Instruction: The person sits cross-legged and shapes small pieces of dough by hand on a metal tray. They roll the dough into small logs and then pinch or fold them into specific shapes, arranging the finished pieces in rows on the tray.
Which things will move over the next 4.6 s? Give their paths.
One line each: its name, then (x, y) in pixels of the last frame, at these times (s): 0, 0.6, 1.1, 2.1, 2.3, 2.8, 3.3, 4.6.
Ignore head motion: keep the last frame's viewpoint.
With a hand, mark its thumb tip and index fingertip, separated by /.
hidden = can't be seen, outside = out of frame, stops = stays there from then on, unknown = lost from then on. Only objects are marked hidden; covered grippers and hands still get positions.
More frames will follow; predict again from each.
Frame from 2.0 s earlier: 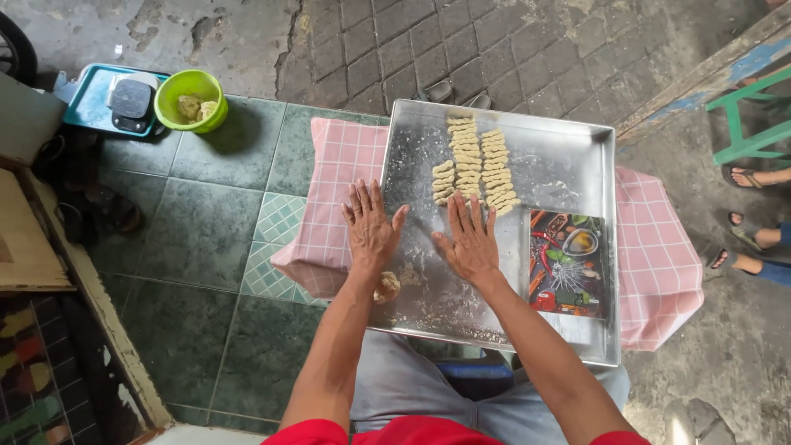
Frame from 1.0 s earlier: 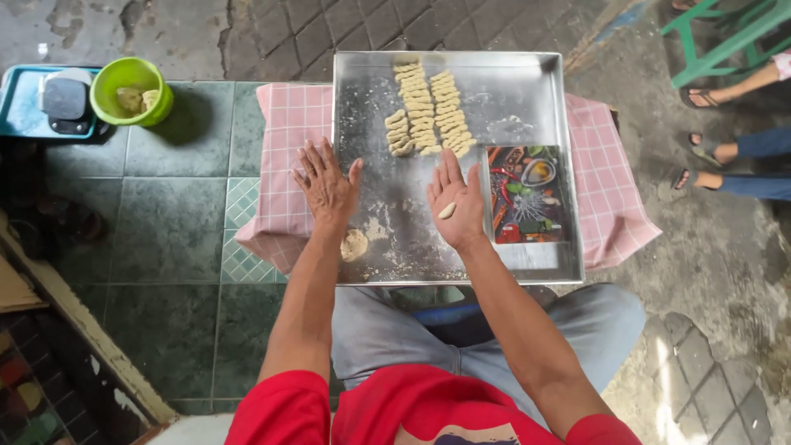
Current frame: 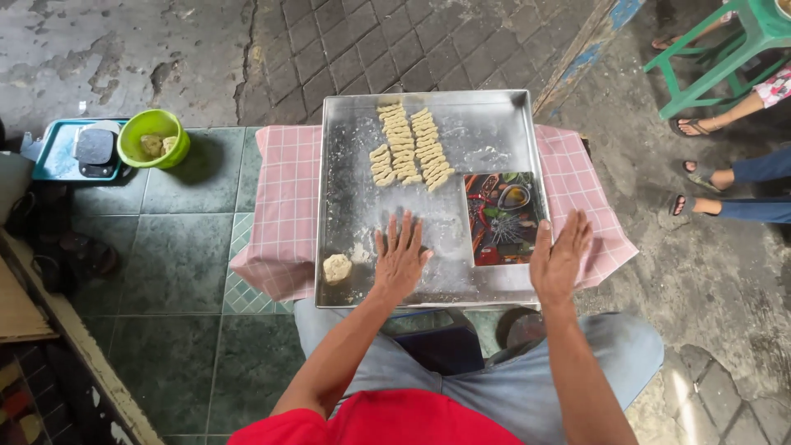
left hand: (430, 250)/(419, 222) (453, 231)/(429, 199) (457, 223)/(421, 189) (459, 221)/(418, 190) (471, 251)/(433, 216) (444, 199)/(410, 176) (472, 239)/(445, 207) (444, 200)/(413, 170)
right hand: (544, 223)/(573, 210) (538, 238)/(567, 225) stops

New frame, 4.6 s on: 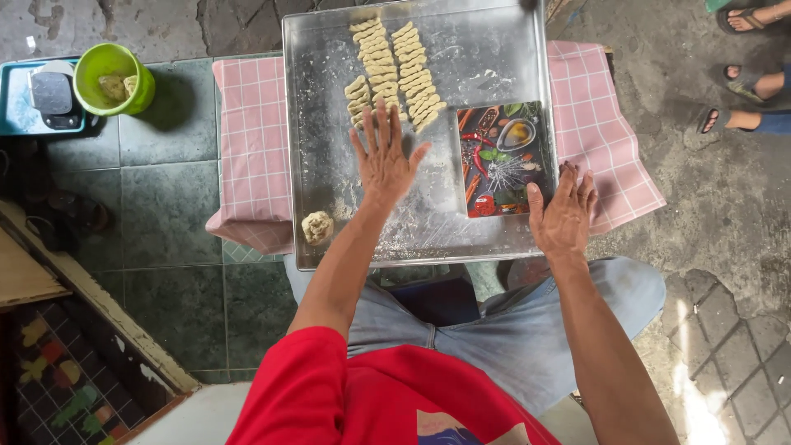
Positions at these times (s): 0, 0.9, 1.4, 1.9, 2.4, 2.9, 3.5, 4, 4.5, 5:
small dough piece: hidden hidden (414, 179) (407, 172) (399, 164) hidden hidden (401, 205) stops
left hand: (430, 142)/(393, 107) (440, 155)/(411, 115) (435, 187)/(400, 150) (432, 148)/(395, 101) (413, 196)/(377, 158) (397, 213)/(383, 176) (404, 215)/(390, 179) (408, 241)/(389, 207) (387, 213)/(383, 200) (403, 212)/(401, 177)
right hand: (533, 186)/(567, 168) (531, 186)/(568, 168) (530, 186)/(566, 169) (533, 184)/(571, 167) (405, 196)/(408, 159) (381, 209)/(395, 173) (382, 209)/(394, 175) (402, 239)/(412, 204) (417, 209)/(417, 196) (387, 210)/(407, 177)

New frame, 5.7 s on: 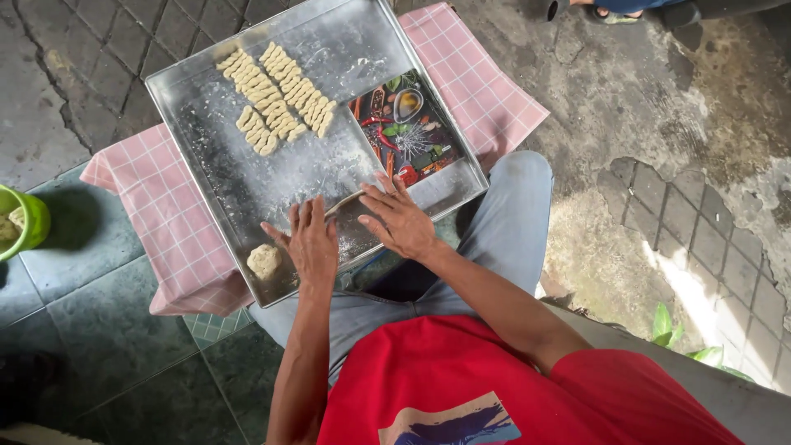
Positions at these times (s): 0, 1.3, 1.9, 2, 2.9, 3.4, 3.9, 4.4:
small dough piece: (342, 204) (367, 207) (366, 208) (367, 213) (366, 205) (363, 208) stops
left hand: (332, 220)/(321, 199) (367, 216)/(364, 205) (369, 212)/(365, 202) (369, 213)/(363, 203) (368, 211)/(353, 195) (367, 213)/(360, 205) (362, 209)/(350, 197) (360, 209)/(343, 194)
right hand: (357, 221)/(358, 197) (372, 205)/(372, 194) (371, 206)/(372, 199) (370, 210)/(370, 202) (373, 207)/(372, 200) (371, 210)/(370, 200) stops

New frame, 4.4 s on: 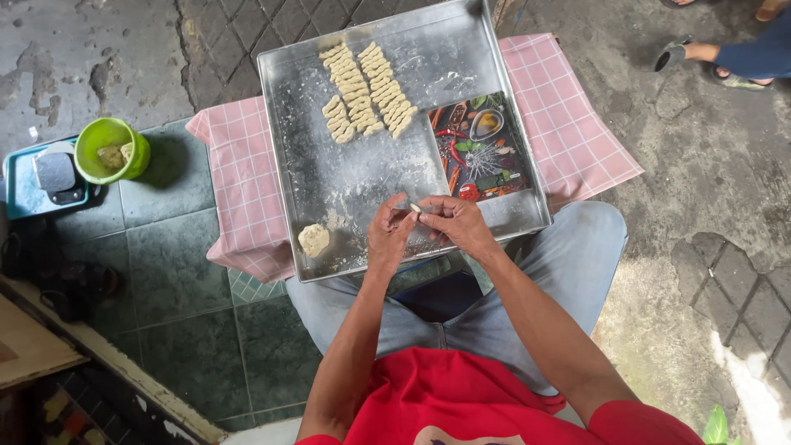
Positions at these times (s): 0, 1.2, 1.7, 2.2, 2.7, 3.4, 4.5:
left hand: (415, 213)/(403, 195) (414, 212)/(412, 206) stops

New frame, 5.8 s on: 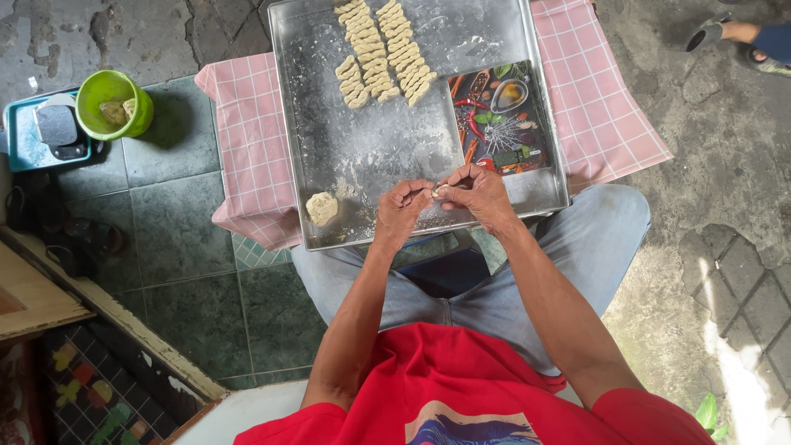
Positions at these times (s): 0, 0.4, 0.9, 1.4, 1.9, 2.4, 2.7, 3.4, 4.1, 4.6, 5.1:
small dough piece: (436, 192) (434, 189) (437, 190) (435, 186) (437, 189) (436, 187) (436, 189) (436, 190) (411, 136) (394, 99) (394, 99)
round lump of dough: (321, 208) (321, 208) (321, 208) (321, 208) (321, 208) (321, 208) (321, 208) (321, 208) (321, 208) (321, 208) (359, 201)
left hand: (431, 191)/(430, 184) (431, 193)/(427, 178) (429, 190)/(428, 183) (429, 188)/(429, 179) (432, 188)/(430, 181) (426, 187)/(423, 177) (423, 187)/(419, 181) (429, 195)/(433, 188) (394, 99)/(391, 94) (370, 142)/(356, 125) (334, 212)/(327, 202)
right hand: (437, 191)/(450, 182) (441, 186)/(454, 179) (437, 190)/(450, 182) (440, 187)/(446, 177) (439, 192)/(441, 178) (441, 191)/(444, 174) (439, 195)/(439, 182) (464, 176)/(455, 173) (462, 178)/(452, 176) (463, 180)/(453, 176) (462, 185)/(450, 182)

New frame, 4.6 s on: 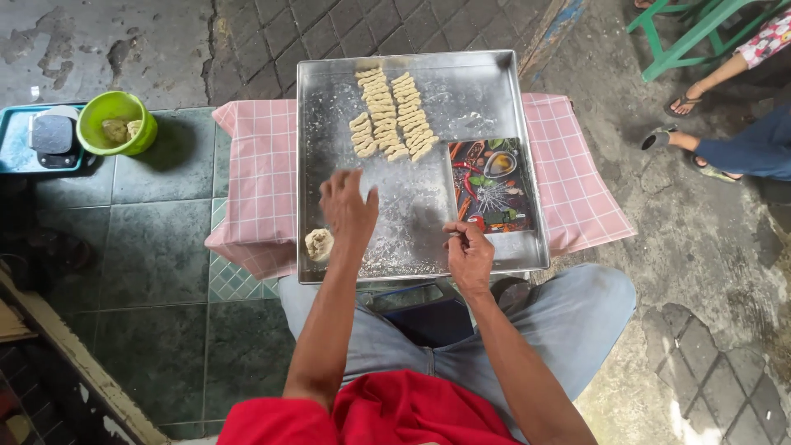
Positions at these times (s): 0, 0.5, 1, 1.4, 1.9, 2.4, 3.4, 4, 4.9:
round lump of dough: (319, 244) (355, 243) (395, 241) (411, 238) (409, 239) (406, 239) hidden (366, 244) (375, 239)
left hand: (373, 189)/(362, 172) (328, 251)/(323, 239) (395, 245)/(388, 230) (408, 226)/(410, 224) (401, 220)/(408, 246) (404, 223)/(397, 231) (404, 226)/(382, 200) (364, 219)/(373, 238) (387, 219)/(385, 227)
right hand: (456, 233)/(447, 228) (455, 237)/(444, 233) (430, 238)/(425, 223) (421, 223)/(428, 237) (402, 215)/(405, 233) (405, 210)/(391, 233) (410, 218)/(397, 226) (390, 224)/(383, 223) (379, 244)/(384, 223)

